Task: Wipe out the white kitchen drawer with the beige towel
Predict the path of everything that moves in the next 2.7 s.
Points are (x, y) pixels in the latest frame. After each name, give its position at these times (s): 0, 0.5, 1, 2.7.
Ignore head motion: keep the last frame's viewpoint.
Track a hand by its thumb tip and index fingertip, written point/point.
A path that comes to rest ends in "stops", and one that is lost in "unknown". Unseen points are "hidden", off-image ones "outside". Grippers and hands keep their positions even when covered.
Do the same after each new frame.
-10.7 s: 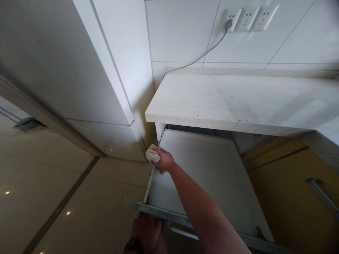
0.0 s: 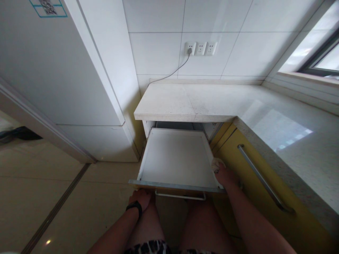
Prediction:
beige towel: (217, 166) (217, 166) (218, 166) (211, 161)
right hand: (216, 171)/(219, 164) (216, 170)/(220, 164) (216, 170)/(220, 164) (210, 166)/(213, 158)

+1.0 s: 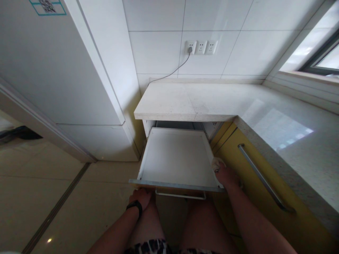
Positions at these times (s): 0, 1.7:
beige towel: (218, 166) (211, 160)
right hand: (216, 170)/(220, 164) (210, 165)/(213, 157)

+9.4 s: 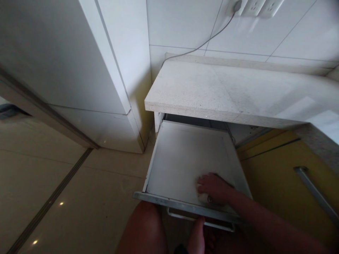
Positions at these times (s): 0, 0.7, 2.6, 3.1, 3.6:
beige towel: (206, 189) (183, 161) (177, 135) (214, 151) (175, 141)
left hand: (197, 217)/(213, 239) (198, 218)/(211, 232) (187, 141)/(181, 133) (223, 160)/(221, 149) (183, 149)/(180, 140)
right hand: (203, 195)/(197, 194) (181, 161)/(176, 155) unknown

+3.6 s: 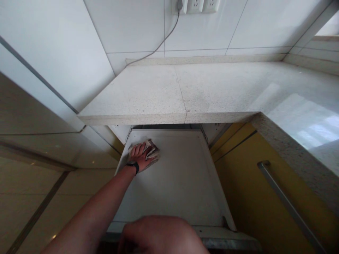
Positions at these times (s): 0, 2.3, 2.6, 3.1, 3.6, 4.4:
beige towel: (145, 150) (186, 161) (164, 147) (144, 155) (147, 183) (161, 160)
left hand: (153, 158)/(151, 148) (190, 173)/(193, 162) (172, 155)/(169, 144) (153, 163)/(150, 151) (152, 204)/(156, 179) (172, 176)/(169, 158)
right hand: outside (183, 168)/(180, 164) (181, 169)/(178, 165) (178, 169)/(176, 166) (177, 171)/(175, 168) (175, 175)/(173, 172)

